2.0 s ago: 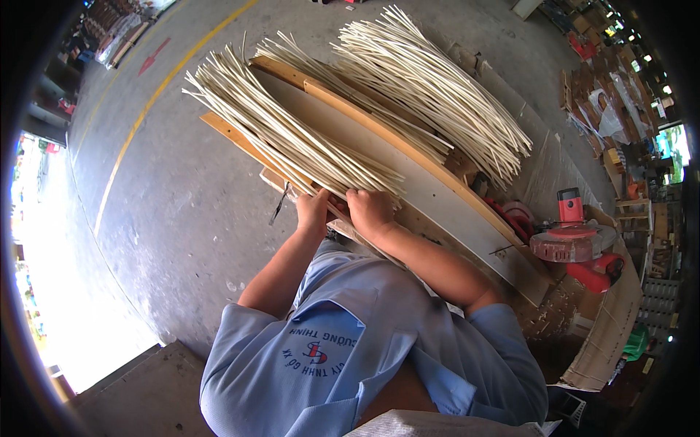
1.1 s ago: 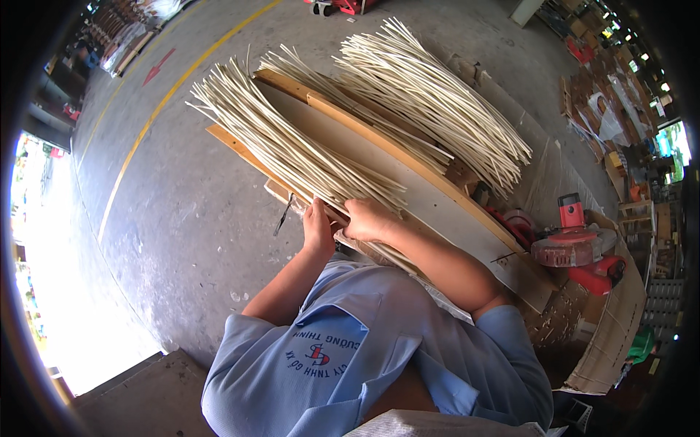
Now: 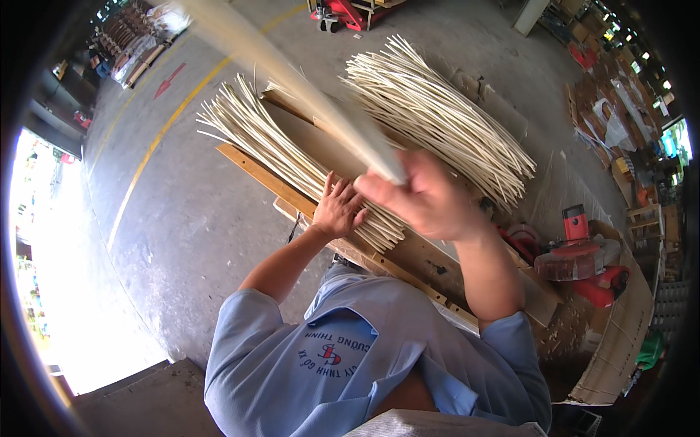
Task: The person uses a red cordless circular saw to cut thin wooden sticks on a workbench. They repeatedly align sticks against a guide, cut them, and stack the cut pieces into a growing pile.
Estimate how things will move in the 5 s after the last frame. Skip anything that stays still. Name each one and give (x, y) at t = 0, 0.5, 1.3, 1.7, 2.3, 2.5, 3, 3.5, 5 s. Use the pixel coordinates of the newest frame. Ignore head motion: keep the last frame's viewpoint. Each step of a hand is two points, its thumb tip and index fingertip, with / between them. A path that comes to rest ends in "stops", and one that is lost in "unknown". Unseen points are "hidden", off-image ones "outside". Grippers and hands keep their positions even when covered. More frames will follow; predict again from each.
bundle of thin wooden sticks: (287, 76) (517, 113) (576, 172) (574, 158) (564, 141) (548, 141) (448, 186) (443, 215) (445, 209)
left hand: (368, 211)/(367, 190) (386, 207)/(386, 173) (580, 239)/(584, 225) (596, 221)/(599, 201) (600, 212)/(602, 189) (571, 217)/(570, 203) (450, 115)/(412, 78) (443, 223)/(435, 212) (443, 217)/(438, 203)
right hand: (363, 183)/(374, 199) (469, 189)/(461, 205) (479, 218)/(478, 215) (471, 217)/(472, 214) (469, 209)/(465, 212) (462, 213)/(459, 215) (469, 254)/(480, 262) (467, 255)/(481, 254) (476, 267)/(500, 260)

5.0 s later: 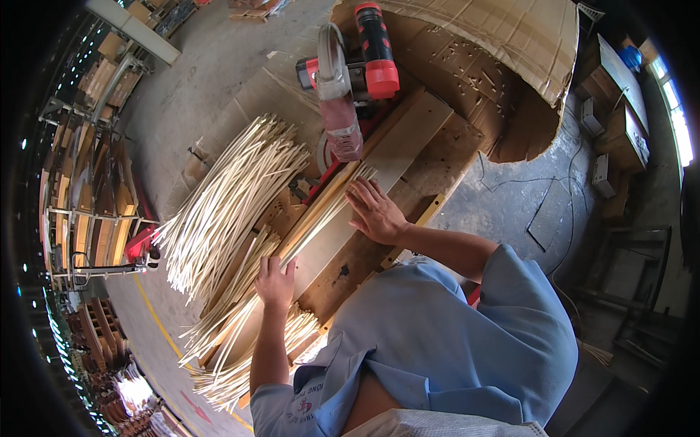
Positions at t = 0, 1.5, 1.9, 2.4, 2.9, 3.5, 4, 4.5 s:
left hand: (293, 258)/(279, 263) (344, 212)/(344, 182) (343, 210)/(342, 180) (346, 212)/(342, 180) (348, 211)/(346, 185) (349, 208)/(350, 190) stops
right hand: (351, 223)/(346, 191) (348, 227)/(347, 188) (349, 224)/(343, 185) (351, 222)/(346, 187) (352, 223)/(347, 185) (360, 207)/(358, 175) (372, 165)/(374, 163) (375, 164)/(378, 160)

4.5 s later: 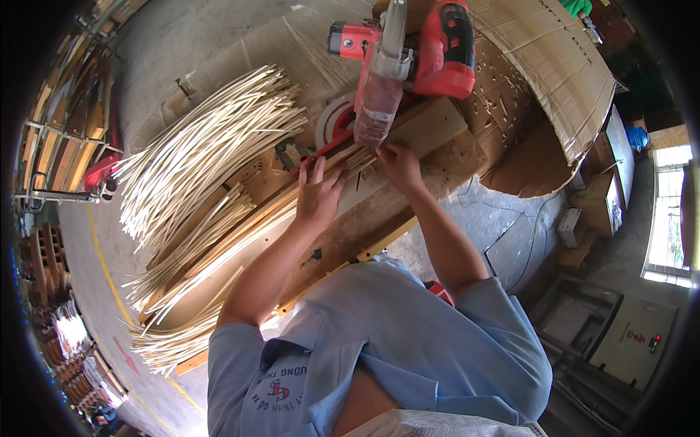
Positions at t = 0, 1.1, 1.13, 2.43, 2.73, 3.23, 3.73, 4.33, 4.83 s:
bundle of thin wooden sticks: (259, 224) (252, 236) stops
right hand: (377, 153)/(381, 150) (377, 158)/(379, 157) (378, 158)/(379, 156) (373, 159)/(377, 155) (373, 161)/(377, 155) (370, 160)/(374, 158) (368, 161)/(372, 157) (367, 163)/(377, 156) (360, 183)/(365, 155)

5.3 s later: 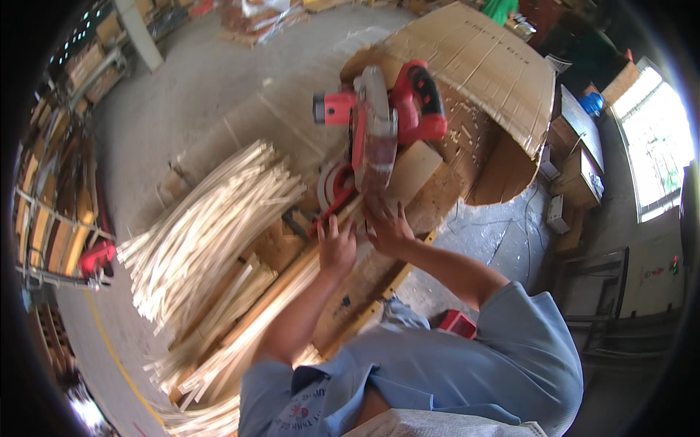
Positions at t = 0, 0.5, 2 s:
bundle of thin wooden sticks: (279, 293) (272, 304) (284, 277)
right hand: (366, 236)/(366, 207) (359, 242)/(361, 210) (400, 82)/(402, 84)

